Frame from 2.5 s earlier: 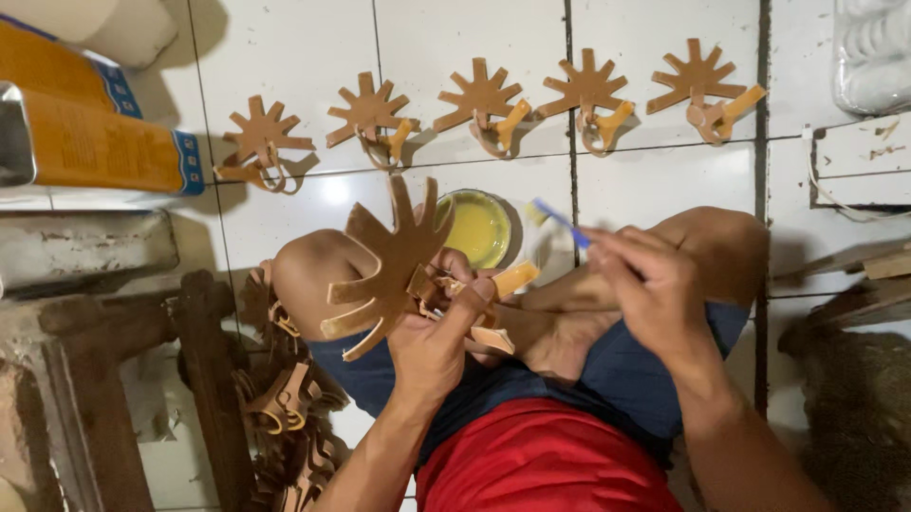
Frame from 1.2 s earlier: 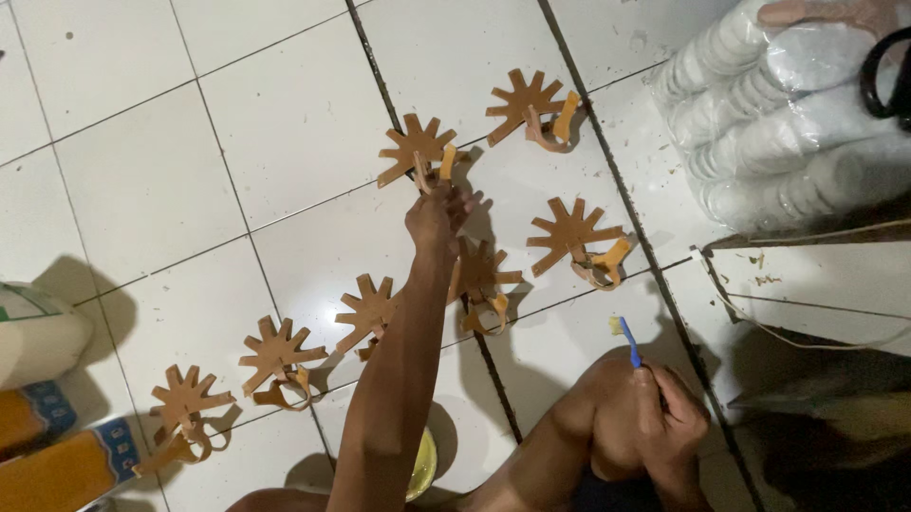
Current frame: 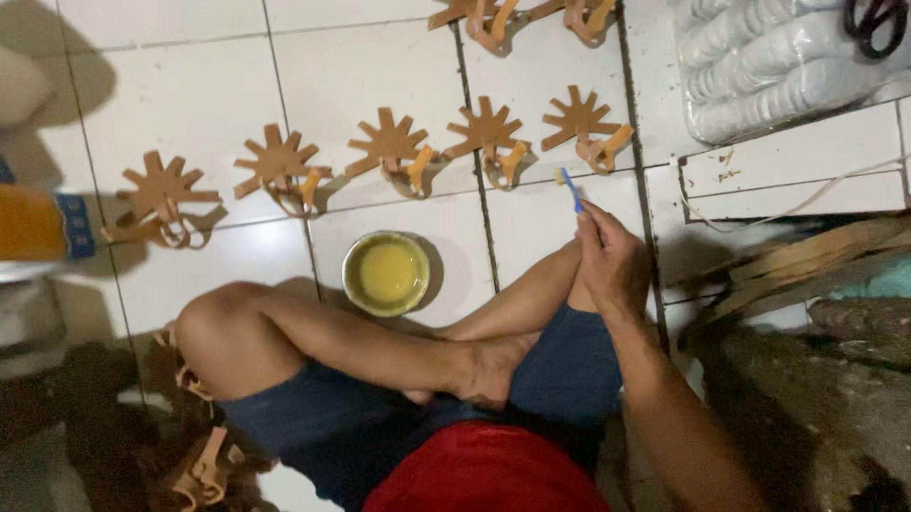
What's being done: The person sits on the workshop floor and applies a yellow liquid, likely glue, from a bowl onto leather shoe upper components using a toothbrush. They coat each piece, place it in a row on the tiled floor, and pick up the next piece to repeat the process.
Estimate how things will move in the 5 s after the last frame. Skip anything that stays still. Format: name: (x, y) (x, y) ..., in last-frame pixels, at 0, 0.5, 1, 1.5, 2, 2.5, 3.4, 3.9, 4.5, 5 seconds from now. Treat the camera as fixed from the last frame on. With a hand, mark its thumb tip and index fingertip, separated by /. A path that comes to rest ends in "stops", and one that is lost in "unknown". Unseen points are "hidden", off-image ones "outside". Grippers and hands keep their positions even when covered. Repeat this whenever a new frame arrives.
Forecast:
blue toothbrush: (572, 191) (441, 228) (449, 239) (441, 249) (346, 382) (372, 328) (374, 276) (516, 230) (473, 278) (453, 273)
tan leather sandal upper: (190, 478) (190, 478) (190, 478) (198, 468) (231, 436) (322, 378) (327, 384) (334, 375) (414, 344) (400, 350)
left hand: (568, 391)/(583, 363) outside outside (169, 505)/(160, 473) (229, 455)/(189, 442) (310, 415)/(291, 395) (290, 367)/(294, 348) (296, 378)/(293, 344) (377, 355)/(394, 343) (367, 366)/(351, 326)
right hand: (580, 216)/(579, 203) (456, 245)/(452, 229) (463, 258)/(460, 241) (458, 268)/(452, 255) (347, 410)/(337, 374) (359, 361)/(366, 371) (397, 283)/(390, 272) (531, 249)/(533, 237) (450, 311)/(450, 304) (432, 314)/(433, 310)

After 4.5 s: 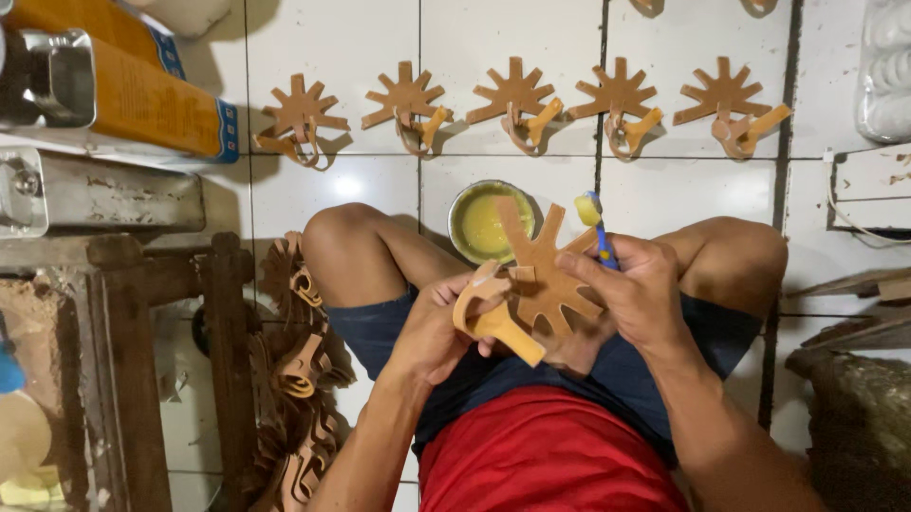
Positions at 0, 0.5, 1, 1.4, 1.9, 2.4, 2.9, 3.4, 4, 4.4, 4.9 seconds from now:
blue toothbrush: (599, 233) (577, 226) (560, 245) (561, 254) (627, 188) (554, 258) (564, 274) (585, 256) (597, 251) (676, 195) (584, 252)
tan leather sandal upper: (524, 289) (510, 292) (501, 331) (498, 340) (488, 317) (512, 321) (512, 334) (497, 321) (499, 316) (478, 313) (490, 319)
left hand: (490, 290)/(506, 283) (484, 296)/(473, 257) (481, 279)/(496, 254) (489, 283)/(501, 250) (479, 301)/(474, 272) (500, 320)/(520, 285) (498, 334)/(525, 297) (498, 347)/(514, 294) (502, 337)/(517, 287) (476, 308)/(487, 277) (483, 305)/(509, 288)
right hand: (568, 262)/(568, 256) (548, 263)/(547, 260) (599, 277)/(586, 247) (594, 273)/(583, 244) (657, 226)/(644, 202) (593, 281)/(579, 253) (605, 282)/(594, 264) (629, 273)/(615, 253) (631, 270)/(616, 260) (691, 233)/(676, 222) (625, 270)/(614, 252)

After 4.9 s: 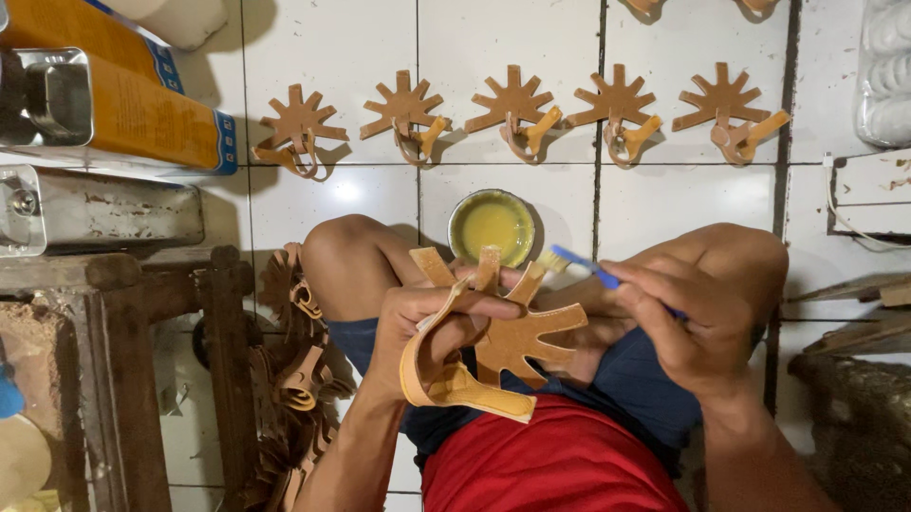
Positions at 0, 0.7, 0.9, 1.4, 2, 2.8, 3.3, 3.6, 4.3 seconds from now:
blue toothbrush: (585, 266) (670, 224) (584, 248) (507, 232) (589, 262) (580, 227) (576, 259) (588, 261) (595, 272)
tan leather sandal upper: (491, 334) (532, 290) (505, 321) (409, 313) (470, 313) (473, 322) (473, 308) (472, 303) (474, 292)
left hand: (484, 321)/(510, 304) (449, 296)/(456, 256) (455, 327)/(493, 317) (420, 309)/(422, 294) (498, 322)/(505, 278) (500, 331)/(510, 285) (492, 300)/(490, 247) (489, 294)/(497, 245) (469, 279)/(473, 235)
right hand: (627, 285)/(615, 267) (607, 262)/(608, 255) (559, 275)/(558, 272) (538, 247)/(528, 233) (625, 286)/(612, 261) (626, 252)/(612, 234) (613, 287)/(606, 259) (619, 287)/(613, 260) (629, 300)/(623, 280)

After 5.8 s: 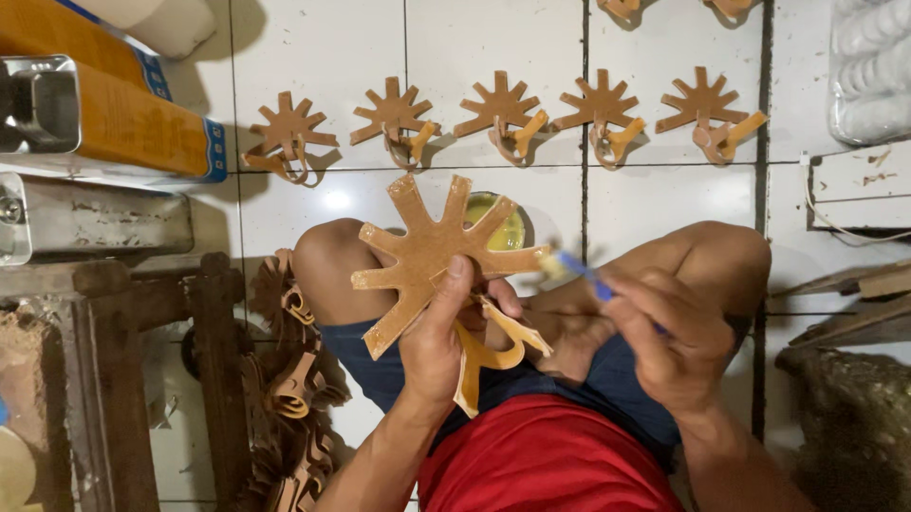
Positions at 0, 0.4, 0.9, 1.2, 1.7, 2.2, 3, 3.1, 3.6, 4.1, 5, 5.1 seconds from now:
blue toothbrush: (584, 274) (647, 210) (544, 272) (637, 221) (735, 209) (705, 200) (683, 191) (665, 188) (499, 210) (535, 225) (478, 273) (495, 281)
tan leather sandal upper: (444, 270) (460, 271) (408, 271) (402, 265) (466, 78) outside stops
tan leather sandal upper: (292, 390) (292, 390) (292, 390) (292, 390) (292, 390) (292, 390) (292, 390) (292, 390) (292, 390) (290, 385) (436, 283) (447, 288)
left hand: (453, 261)/(497, 265) (475, 282)/(501, 278) (484, 287)/(467, 284) (471, 281)/(459, 275) (431, 67)/(458, 71) outside/(519, 11) (494, 81)/(493, 64) (441, 129)/(438, 112) (255, 293)/(249, 281) (271, 404)/(272, 367) (428, 322)/(405, 296) (382, 325)/(340, 297)
right hand: (610, 289)/(603, 264) (665, 255)/(657, 231) (580, 294)/(573, 269) (655, 252)/(649, 250) (736, 236)/(735, 226) (709, 223)/(710, 211) (694, 215)/(696, 198) (675, 212)/(675, 192) (517, 228)/(511, 212) (546, 243)/(540, 230) (471, 310)/(464, 299) (486, 310)/(475, 303)

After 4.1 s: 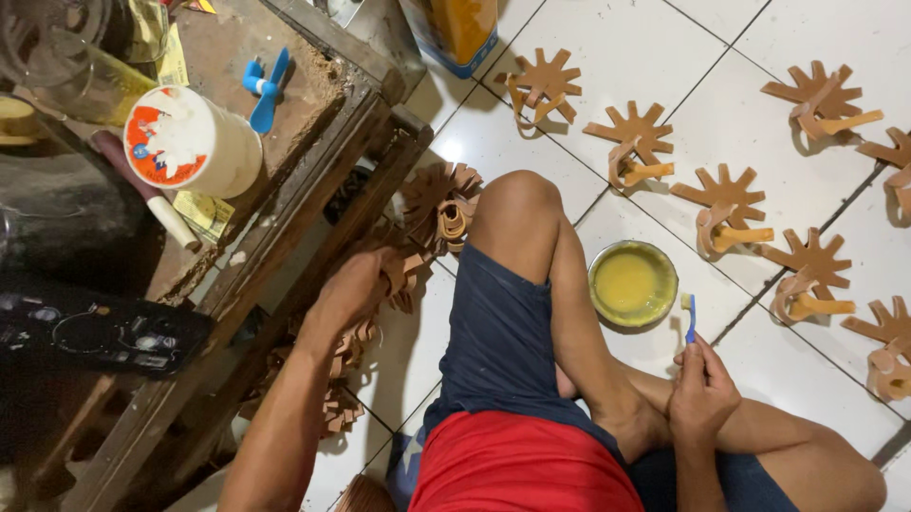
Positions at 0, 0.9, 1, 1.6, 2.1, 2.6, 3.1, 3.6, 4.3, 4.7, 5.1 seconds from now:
blue toothbrush: (692, 319) (651, 322) (667, 342) (542, 310) (527, 293) (578, 294) (583, 291) (646, 291) (756, 315) (739, 324) (723, 304)
tan leather sandal upper: (401, 276) (633, 306) (622, 314) (556, 306) (526, 311) (562, 310) (560, 317) (555, 330) (596, 315) (619, 334) (621, 329)
left hand: (375, 277)/(395, 250) (621, 333)/(637, 301) (594, 306)/(584, 259) (519, 291)/(530, 283) (518, 289)/(529, 290) (543, 280)/(559, 274) (542, 287)/(556, 283) (558, 322)/(563, 278) (571, 303)/(582, 268) (583, 321)/(599, 313) (587, 322)/(594, 290)
right hand: (691, 340)/(691, 326) (621, 345)/(617, 332) (643, 357)/(632, 343) (554, 309)/(558, 283) (526, 322)/(536, 302) (561, 315)/(588, 260) (555, 316)/(599, 249) (602, 311)/(610, 271) (684, 318)/(704, 293) (670, 338)/(670, 334) (667, 326)/(663, 321)

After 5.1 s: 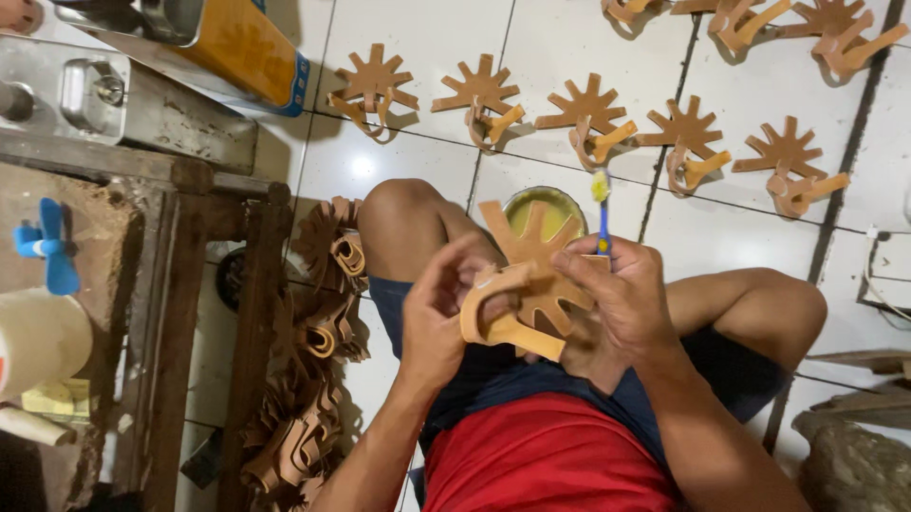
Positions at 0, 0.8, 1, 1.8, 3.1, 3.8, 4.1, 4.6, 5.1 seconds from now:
blue toothbrush: (602, 216) (694, 240) (739, 237) (626, 264) (620, 265) (647, 283) (703, 229) (634, 284) (682, 264)
tan leather sandal upper: (527, 284) (485, 293) (532, 311) (546, 342) (571, 338) (559, 324) (540, 316) stops
left hand: (490, 297)/(485, 263) (458, 274)/(455, 247) (530, 264)/(538, 245) (572, 280)/(576, 253) (556, 331)/(587, 302) (561, 336)/(581, 294) (545, 314)/(555, 289) (524, 299)/(550, 284) (526, 304)/(553, 300)
right hand: (566, 260)/(563, 256) (703, 255)/(699, 243) (762, 277)/(748, 263) (666, 289)/(653, 262) (656, 288)/(647, 269) (681, 304)/(673, 281) (722, 270)/(707, 250) (673, 309)/(663, 286) (653, 294)/(631, 284)

